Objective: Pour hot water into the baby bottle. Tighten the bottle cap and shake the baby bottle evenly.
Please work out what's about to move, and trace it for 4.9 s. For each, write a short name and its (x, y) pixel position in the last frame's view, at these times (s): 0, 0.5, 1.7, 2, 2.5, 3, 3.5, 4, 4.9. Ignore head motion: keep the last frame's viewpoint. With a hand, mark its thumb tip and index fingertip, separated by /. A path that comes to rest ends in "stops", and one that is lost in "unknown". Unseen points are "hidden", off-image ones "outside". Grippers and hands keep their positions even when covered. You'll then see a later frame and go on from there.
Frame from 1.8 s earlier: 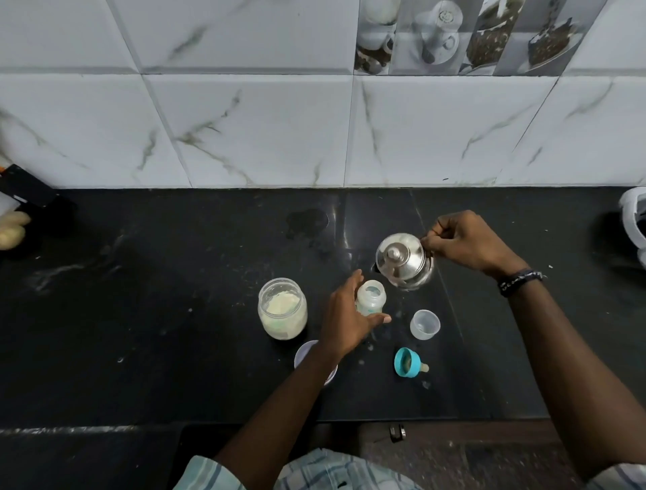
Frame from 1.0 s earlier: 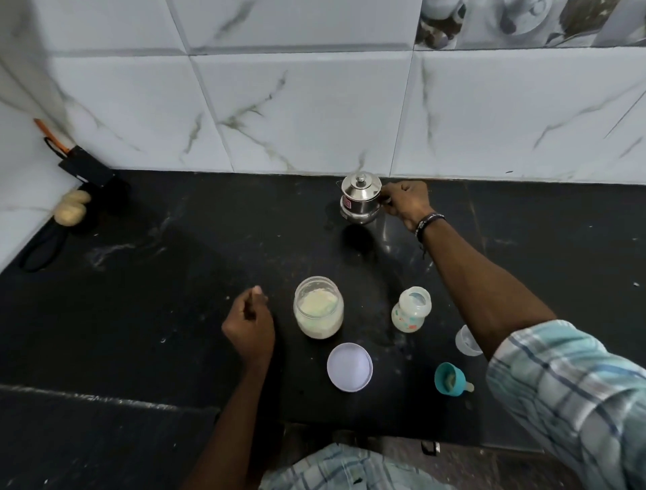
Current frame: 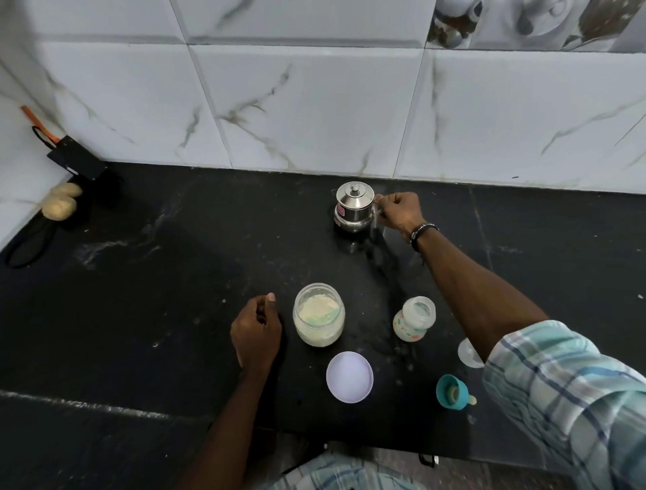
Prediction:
teal screw ring with nipple: (453, 393) (453, 393) (431, 302) (418, 308) stops
left hand: (267, 296)/(272, 303) (250, 298)/(262, 312) (429, 337)/(423, 306) (429, 336)/(419, 309) (431, 339)/(425, 310) (429, 338)/(419, 308) stops
right hand: (376, 199)/(382, 211) (466, 270)/(462, 278) (437, 315)/(432, 286) (430, 312)/(418, 293) (408, 312)/(439, 297) (429, 317)/(420, 294) (434, 315)/(414, 292) (431, 322)/(414, 298) (423, 316)/(420, 291)

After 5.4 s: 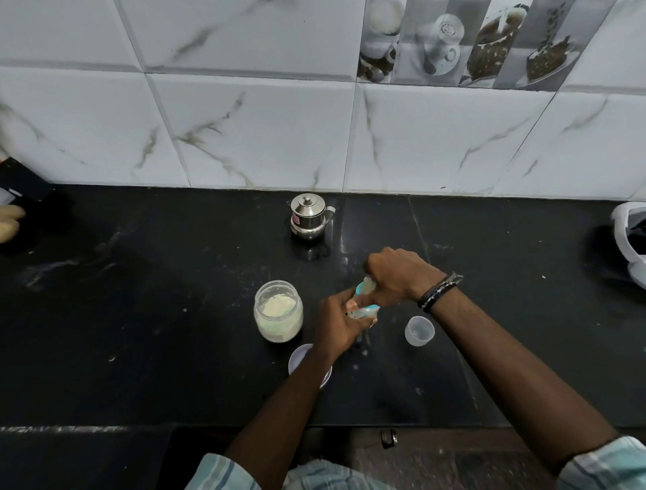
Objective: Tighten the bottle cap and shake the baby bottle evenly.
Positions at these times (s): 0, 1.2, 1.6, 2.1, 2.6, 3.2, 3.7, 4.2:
clear plastic bottle cover: (419, 330) (419, 330) (419, 330) (419, 330) (417, 330) (414, 329) (398, 275) (369, 292)
right hand: (350, 303)/(380, 281) (368, 308)/(364, 284) (363, 303)/(373, 282) (352, 297)/(378, 289) (353, 291)/(381, 293) (406, 345)/(419, 316) (387, 289)/(404, 261) (373, 303)/(360, 276)

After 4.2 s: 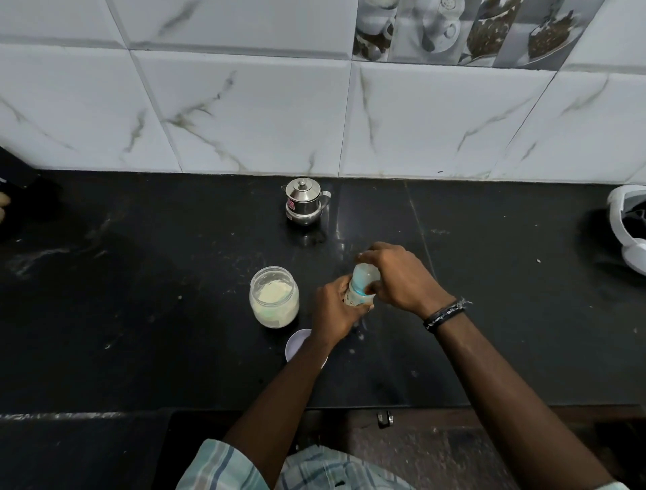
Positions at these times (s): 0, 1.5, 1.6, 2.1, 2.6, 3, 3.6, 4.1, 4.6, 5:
printed baby bottle: (357, 297) (359, 300) (359, 300) (369, 289) (363, 300) (373, 278) (385, 287) (382, 285) (384, 286) (374, 276)
teal screw ring with nipple: (363, 286) (364, 286) (364, 286) (393, 264) (372, 272) (398, 245) (390, 258) (390, 254) (392, 254) (400, 244)
clear plastic bottle cover: (365, 277) (368, 275) (368, 275) (407, 251) (377, 251) (411, 227) (392, 236) (394, 233) (396, 234) (412, 226)
left hand: (375, 306)/(361, 286) (285, 292)/(272, 266) (238, 290)/(231, 269) (232, 312)/(225, 294) (235, 315)/(228, 298) stops
right hand: (370, 287)/(357, 261) (350, 311)/(362, 274) (349, 308)/(360, 275) (372, 277)/(374, 272) (353, 287)/(363, 274) (367, 267)/(375, 258) (370, 268)/(385, 259) (371, 263)/(383, 255) (373, 268)/(384, 256) (372, 270)/(378, 257)

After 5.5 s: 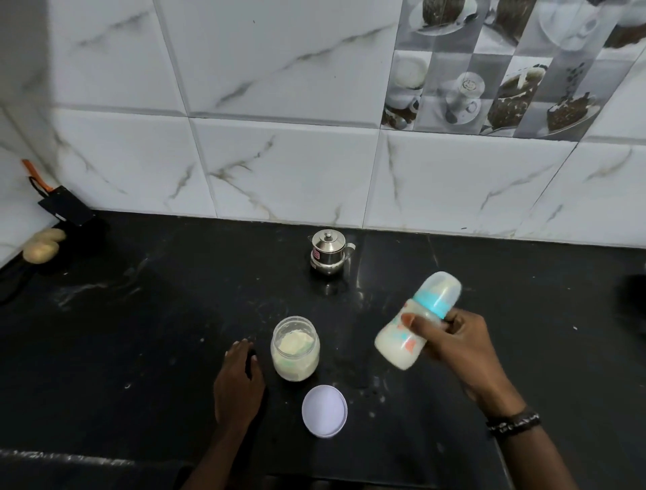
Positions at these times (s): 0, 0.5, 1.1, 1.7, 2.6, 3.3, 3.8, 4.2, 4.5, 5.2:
printed baby bottle: (406, 336) (403, 336) (405, 337) (407, 348) (414, 327) (408, 351) (406, 349) (414, 343) (419, 346) (411, 345)
teal screw ring with nipple: (430, 304) (430, 305) (421, 304) (418, 309) (444, 297) (422, 313) (419, 311) (431, 309) (428, 315) (435, 309)
clear plastic bottle cover: (441, 288) (442, 291) (429, 287) (423, 291) (458, 283) (428, 296) (425, 294) (438, 291) (432, 296) (446, 293)
right hand: (403, 324)/(408, 317) (402, 331)/(406, 320) (397, 322)/(403, 312) (399, 326)/(406, 318) (415, 314)/(420, 308) (399, 330)/(408, 319) (395, 324)/(404, 317) (404, 320)/(416, 314) stops

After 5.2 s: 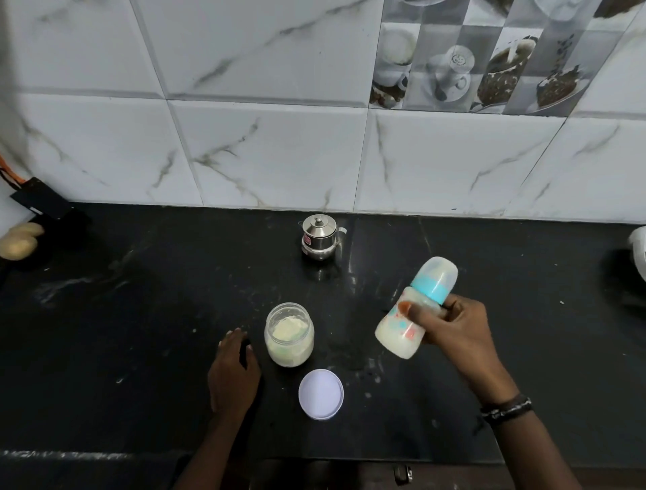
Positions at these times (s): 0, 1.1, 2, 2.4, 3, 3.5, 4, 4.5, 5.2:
printed baby bottle: (406, 325) (417, 329) (410, 326) (414, 331) (397, 342) (396, 337) (400, 338) (403, 334) (408, 336)
teal screw ring with nipple: (429, 289) (420, 301) (433, 290) (421, 300) (406, 302) (412, 296) (415, 296) (418, 294) (415, 299)
clear plastic bottle cover: (439, 273) (421, 282) (443, 275) (425, 280) (410, 284) (418, 278) (420, 278) (424, 275) (417, 280)
right hand: (400, 302)/(408, 299) (402, 301)/(415, 301) (402, 312)/(412, 304) (397, 310)/(411, 309) (387, 322)/(394, 310) (392, 319)/(396, 305) (394, 317)/(397, 309) (396, 315)/(399, 309) (397, 313)/(404, 303)

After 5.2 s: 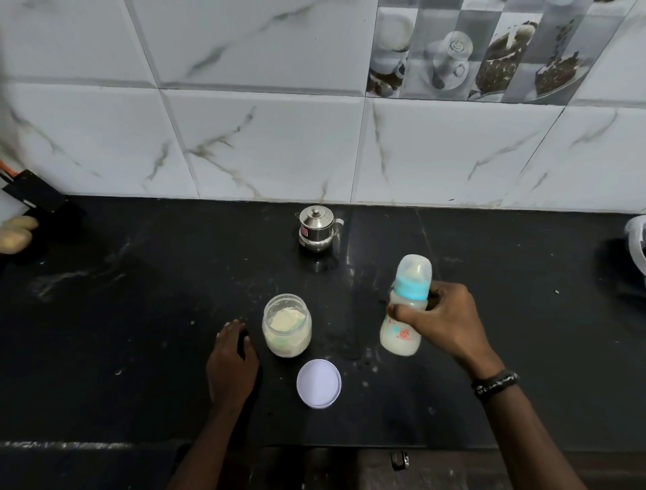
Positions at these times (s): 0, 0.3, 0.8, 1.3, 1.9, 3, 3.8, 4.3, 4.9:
printed baby bottle: (404, 325) (397, 318) (400, 311) (402, 316) (402, 312) (400, 323) (397, 317) (400, 318) (404, 310)
teal screw ring with nipple: (411, 289) (417, 282) (425, 276) (428, 280) (421, 281) (417, 286) (423, 282) (422, 281) (427, 279)
clear plastic bottle cover: (414, 270) (426, 265) (437, 261) (438, 265) (431, 264) (424, 269) (434, 267) (434, 265) (438, 263)

